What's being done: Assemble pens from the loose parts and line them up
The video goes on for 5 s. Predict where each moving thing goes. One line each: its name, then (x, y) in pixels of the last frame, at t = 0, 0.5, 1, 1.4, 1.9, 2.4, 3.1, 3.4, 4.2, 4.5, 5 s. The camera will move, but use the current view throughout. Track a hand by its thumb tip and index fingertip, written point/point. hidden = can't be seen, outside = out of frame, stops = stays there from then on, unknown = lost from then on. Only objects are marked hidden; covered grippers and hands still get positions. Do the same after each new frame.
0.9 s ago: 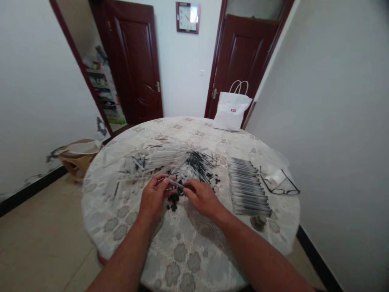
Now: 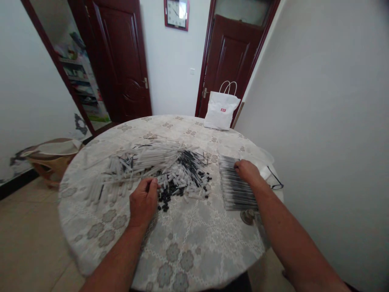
translucent pen barrel: hidden hidden hidden hidden (151, 187) (151, 184) (158, 181) (160, 181) (161, 190) (149, 179) (148, 182)
left hand: (157, 181)/(159, 183) (156, 181)/(159, 184) (150, 181)/(154, 185) (161, 181)/(163, 179) (144, 179)/(148, 183) (149, 179)/(152, 181) (159, 180)/(158, 181) (159, 180)/(159, 182) (171, 192)/(172, 189) (147, 180)/(148, 179) (145, 179)/(146, 178)
right hand: (238, 170)/(236, 169) (199, 172)/(196, 171) (171, 169)/(173, 169) (178, 179)/(179, 180) (170, 174)/(170, 175) (176, 177)/(177, 178) (175, 181)/(176, 180) (174, 183)/(175, 181) (174, 186)/(169, 181) (179, 182)/(178, 181) (162, 215)/(165, 212)

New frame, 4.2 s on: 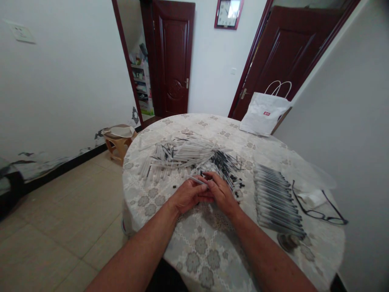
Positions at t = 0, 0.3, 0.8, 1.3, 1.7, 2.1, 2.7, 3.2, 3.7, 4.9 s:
translucent pen barrel: (197, 181) (187, 169) (186, 171) (187, 169) (190, 169) (191, 170) (194, 173) stops
left hand: (207, 185)/(206, 183) (186, 168)/(186, 168) (184, 167)/(185, 166) (189, 169)/(188, 168) (194, 172)/(193, 170) (196, 172)/(194, 171) (199, 174)/(198, 172) stops
right hand: (210, 181)/(204, 175) (214, 178)/(211, 177) (194, 204)/(195, 202) (207, 182)/(204, 179) (209, 177)/(207, 175) (207, 178)/(208, 176) (210, 179)/(207, 177) (210, 179)/(207, 178) (209, 181)/(205, 178) (211, 179)/(209, 185)

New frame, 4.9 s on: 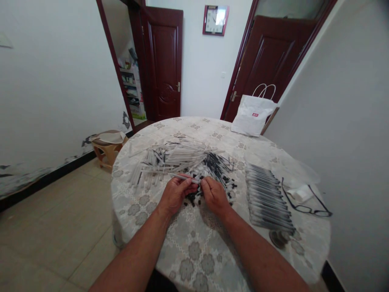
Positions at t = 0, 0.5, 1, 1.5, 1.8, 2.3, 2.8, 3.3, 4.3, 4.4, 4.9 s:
translucent pen barrel: (185, 178) (186, 178) (188, 178) (189, 179) (196, 171) (210, 159) (224, 172) (219, 195) (213, 196) stops
left hand: (192, 179)/(191, 178) (192, 179)/(191, 177) (193, 179)/(192, 178) (195, 180)/(195, 182) (181, 173)/(184, 174) (179, 181)/(179, 179) (200, 191)/(203, 185) (200, 187)/(204, 182) (194, 186)/(199, 180) stops
right hand: (203, 181)/(202, 188) (203, 182)/(202, 188) (203, 184)/(202, 187) (201, 187)/(198, 185) (206, 181)/(204, 178) (217, 171)/(216, 169) (236, 186)/(232, 185) (236, 209)/(231, 206) (229, 209)/(226, 206) stops

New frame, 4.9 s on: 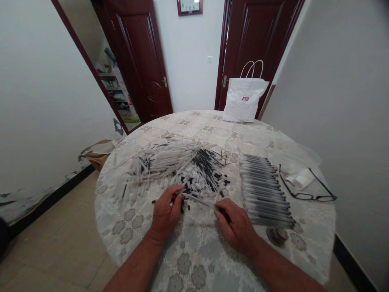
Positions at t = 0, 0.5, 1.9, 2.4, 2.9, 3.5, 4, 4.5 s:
translucent pen barrel: (200, 201) (198, 195) (198, 202) (196, 202) (202, 205) (201, 205) (248, 156) (248, 156)
left hand: (181, 195)/(183, 189) (179, 191)/(177, 184) (182, 191)/(185, 189) (182, 191)/(186, 188) (191, 202)/(195, 198) (196, 209)/(199, 204) (173, 189)/(175, 185) (172, 188)/(173, 185)
right hand: (218, 213)/(214, 210) (218, 207)/(215, 204) (215, 213)/(210, 211) (212, 212)/(208, 210) (212, 213)/(208, 210) (211, 212)/(208, 210) (252, 158)/(252, 158) (253, 161)/(254, 157)

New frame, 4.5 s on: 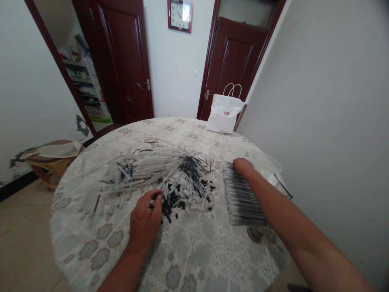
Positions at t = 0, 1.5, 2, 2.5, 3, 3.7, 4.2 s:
translucent pen barrel: hidden hidden (160, 182) (164, 190) (164, 186) (155, 184) (155, 184)
thin black ink refill: hidden hidden hidden hidden (200, 175) (193, 182) (189, 183)
left hand: (161, 196)/(162, 193) (166, 181)/(167, 179) (157, 178)/(159, 180) (160, 185)/(153, 177) (160, 182)/(160, 183) (156, 182)/(150, 184) (156, 182)/(150, 184)
right hand: (234, 168)/(235, 165) (197, 189)/(200, 190) (200, 188)/(201, 188) (200, 188)/(201, 191) (204, 184)/(204, 185) (210, 180)/(209, 180) (208, 180)/(208, 181)

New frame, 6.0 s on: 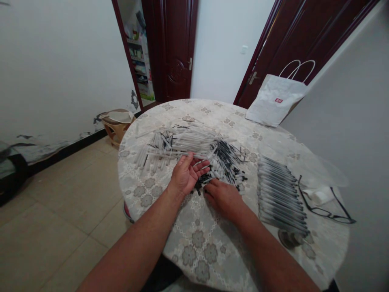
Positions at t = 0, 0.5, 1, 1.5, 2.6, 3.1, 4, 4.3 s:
translucent pen barrel: (196, 162) (198, 161) (203, 164) (203, 165) stops
left hand: (194, 153)/(193, 157) (205, 161)/(198, 159) (210, 164)/(203, 162) (212, 167)/(205, 164) (212, 168)/(205, 166) (215, 169)/(207, 167) stops
right hand: (207, 192)/(206, 193) (226, 171)/(226, 168) (221, 172)/(221, 169) (221, 173)/(221, 170) (224, 174)/(222, 178) (223, 174)/(222, 183) (224, 175)/(221, 178) (225, 172)/(223, 184)

